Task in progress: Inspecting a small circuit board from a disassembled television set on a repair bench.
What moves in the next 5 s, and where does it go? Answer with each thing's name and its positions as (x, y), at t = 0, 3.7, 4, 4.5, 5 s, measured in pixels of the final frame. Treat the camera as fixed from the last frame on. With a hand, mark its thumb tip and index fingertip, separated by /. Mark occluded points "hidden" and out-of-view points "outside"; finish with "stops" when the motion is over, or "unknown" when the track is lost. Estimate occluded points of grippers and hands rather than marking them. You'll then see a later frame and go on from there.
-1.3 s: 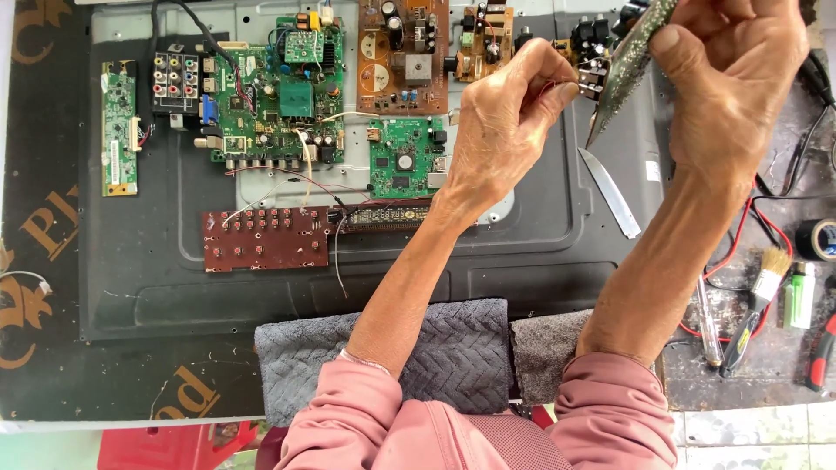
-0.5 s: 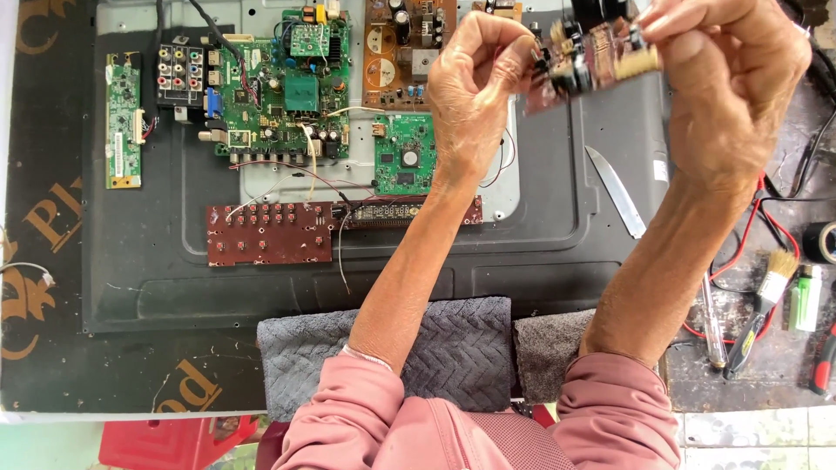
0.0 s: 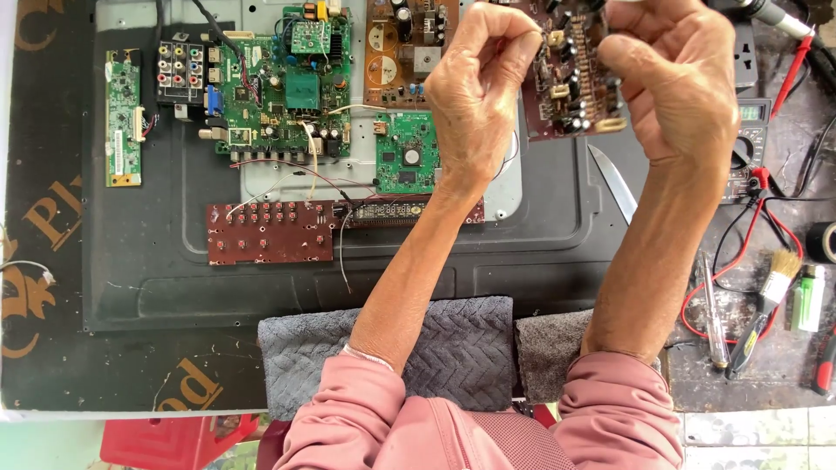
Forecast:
maroon circuit board: (572, 72) (605, 49) (611, 51) (609, 56) (607, 60)
left hand: (531, 36)/(531, 48) (550, 43)/(545, 49) (568, 52)/(559, 39) (565, 52)/(567, 39) (558, 57)/(563, 63)
right hand: (600, 49)/(615, 6) outside/(700, 23) outside/(695, 13) outside/(686, 20) (654, 2)/(697, 22)

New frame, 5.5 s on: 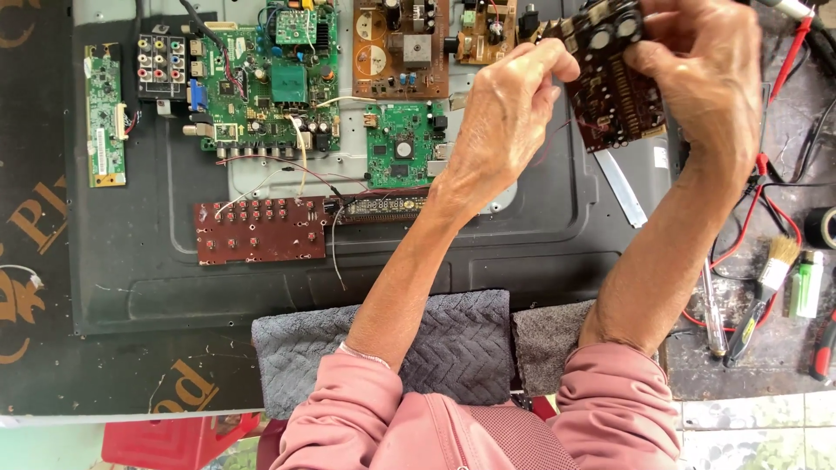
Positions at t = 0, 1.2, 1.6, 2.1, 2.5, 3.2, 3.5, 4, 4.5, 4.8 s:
maroon circuit board: (611, 81) (594, 123) (593, 121) (596, 115) (594, 115) (589, 107) (585, 105) (574, 106) stops
left hand: (541, 88)/(569, 81) (545, 116)/(562, 117) (546, 114)/(561, 115) (543, 111)/(557, 117) (542, 110)/(556, 116) (539, 101)/(558, 95) (538, 102)/(559, 96) (535, 101)/(556, 93) (533, 101)/(556, 85) (535, 95)/(551, 79)
right hand: (638, 57)/(631, 10) (585, 83)/(554, 68) (581, 77)/(558, 62) (614, 84)/(617, 64) (622, 96)/(625, 79) (562, 127)/(557, 96) (574, 117)/(561, 108) (556, 124)/(560, 105) (565, 128)/(553, 120) (545, 137)/(538, 136)

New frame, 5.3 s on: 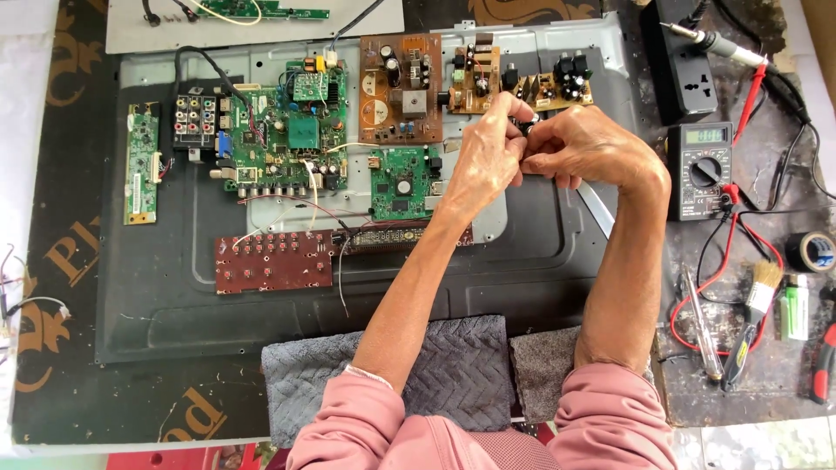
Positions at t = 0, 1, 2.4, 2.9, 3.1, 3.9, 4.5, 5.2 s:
maroon circuit board: (542, 141) (554, 149) (566, 146) stops
thin red wire: hidden (549, 99) (526, 89) (530, 91) (530, 91) (536, 97) (541, 91) (545, 97)
left hand: (512, 140)/(528, 121) (537, 118)/(543, 104) (517, 88)/(525, 89) (520, 90)/(527, 87) (522, 90)/(527, 89) (536, 101)/(535, 108) (545, 106)/(547, 102) (542, 104)/(540, 108)
right hand: (530, 164)/(529, 179) (539, 100)/(548, 99) (595, 120)/(594, 111) (594, 118)/(588, 111) (593, 118)/(589, 112) (539, 93)/(544, 93) (537, 85)/(554, 88) (559, 67)/(564, 70)

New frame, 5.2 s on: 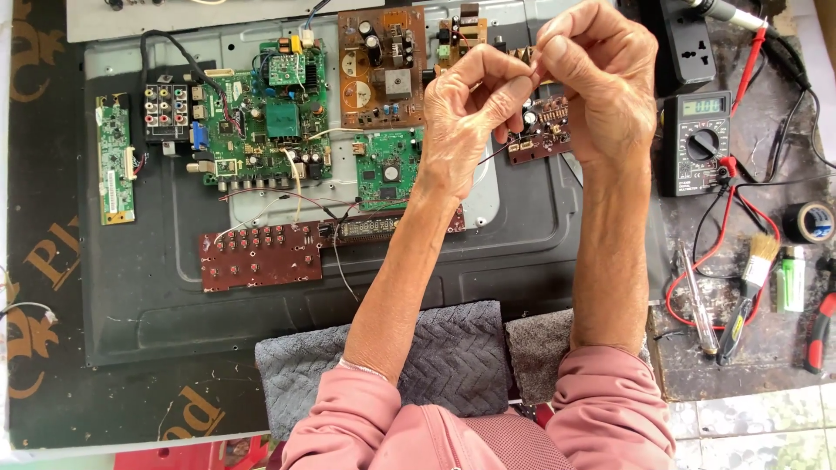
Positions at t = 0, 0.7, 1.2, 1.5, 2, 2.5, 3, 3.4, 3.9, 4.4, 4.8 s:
yellow circuit board with black jacks: (525, 59) (525, 59) (540, 50) (571, 6) outside outside hidden hidden outside outside outside
thin red wire: (533, 73) (493, 52) (497, 51) (508, 56) (513, 58) (524, 58) (525, 59) (525, 61) (522, 58) (503, 53) (489, 49)
left hand: (529, 81)/(527, 85) (486, 59)/(490, 58) (489, 59)/(492, 56) (503, 65)/(504, 58) (506, 68)/(509, 59) (513, 69)/(516, 63) (519, 71)/(521, 66) (517, 72)/(519, 67) (514, 69)/(513, 63) (498, 64)/(494, 56) (485, 59)/(484, 55)
right hand: (547, 40)/(552, 43) (567, 22)/(581, 2) (559, 52)/(575, 23) (590, 22)/outside (618, 20)/outside (639, 20)/outside (614, 26)/outside (617, 22)/outside (608, 11)/outside (585, 22)/(606, 2) (575, 9)/(583, 17)

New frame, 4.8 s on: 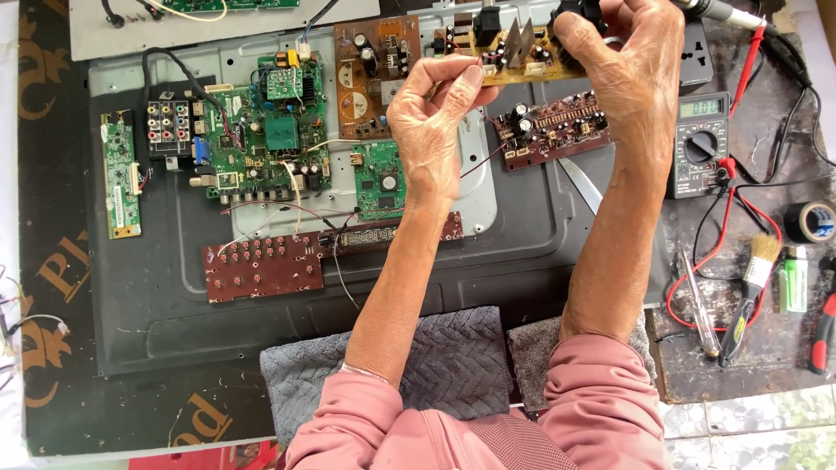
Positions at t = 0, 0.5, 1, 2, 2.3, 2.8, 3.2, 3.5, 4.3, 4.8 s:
yellow circuit board with black jacks: (529, 50) (528, 45) (521, 53) (522, 57) (523, 42) (502, 53) (495, 61) (495, 60) (497, 58) (495, 50)
thin red wire: (481, 63) (474, 58) (458, 56) (462, 61) (507, 70) (520, 78) hidden hidden hidden hidden
left hand: (477, 73)/(475, 68) (468, 70)/(466, 64) (455, 69)/(455, 63) (461, 69)/(458, 67) (493, 81)/(493, 74) (511, 83)/(516, 78) (497, 81)/(510, 77) (496, 81)/(511, 77) (487, 87)/(516, 75) (508, 77)/(539, 71)
right hand: (565, 21)/(574, 27) (570, 18)/(582, 19) (588, 2)/outside (578, 20)/(594, 17) outside/(609, 27) (556, 22)/(561, 35) (540, 32)/(537, 21) (537, 33)/(536, 26) (543, 26)/(554, 44) (536, 34)/(536, 17)

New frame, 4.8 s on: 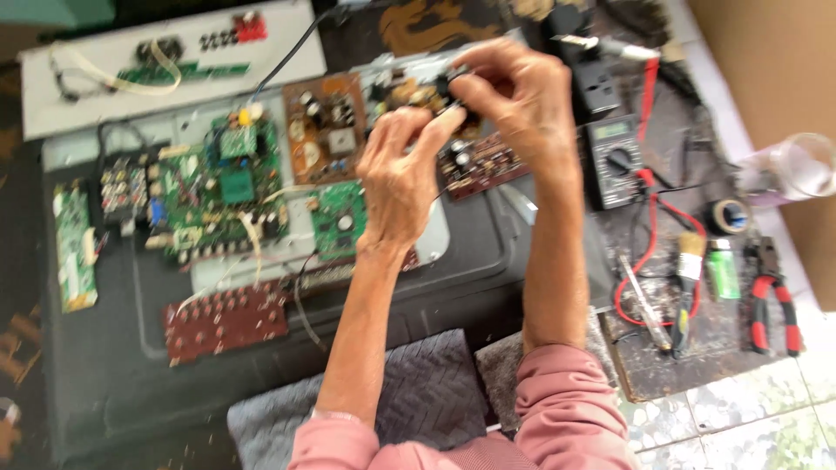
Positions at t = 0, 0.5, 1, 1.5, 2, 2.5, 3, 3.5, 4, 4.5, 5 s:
yellow circuit board with black jacks: (421, 99) (426, 99) (422, 103) (424, 98) (420, 99) (415, 92) (408, 86) (402, 89) stops
thin red wire: hidden hidden hidden (442, 128) (440, 125) (423, 114) stops
left hand: (433, 120)/(457, 113) (426, 139)/(455, 125) (439, 128)/(458, 120) (433, 130)/(439, 126) (433, 128)/(436, 125) (424, 125)/(422, 120) (422, 119)/(421, 118) (418, 118)/(418, 115) (413, 117)/(415, 120) stops
right hand: (453, 84)/(450, 70) (447, 86)/(447, 79) (450, 85)/(448, 76) (453, 83)/(448, 72) (449, 81)/(446, 70) (447, 70)/(455, 59) (442, 72)/(449, 57) (438, 78)/(440, 62) (439, 72)/(445, 59) (434, 72)/(439, 61) (434, 78)/(437, 62)

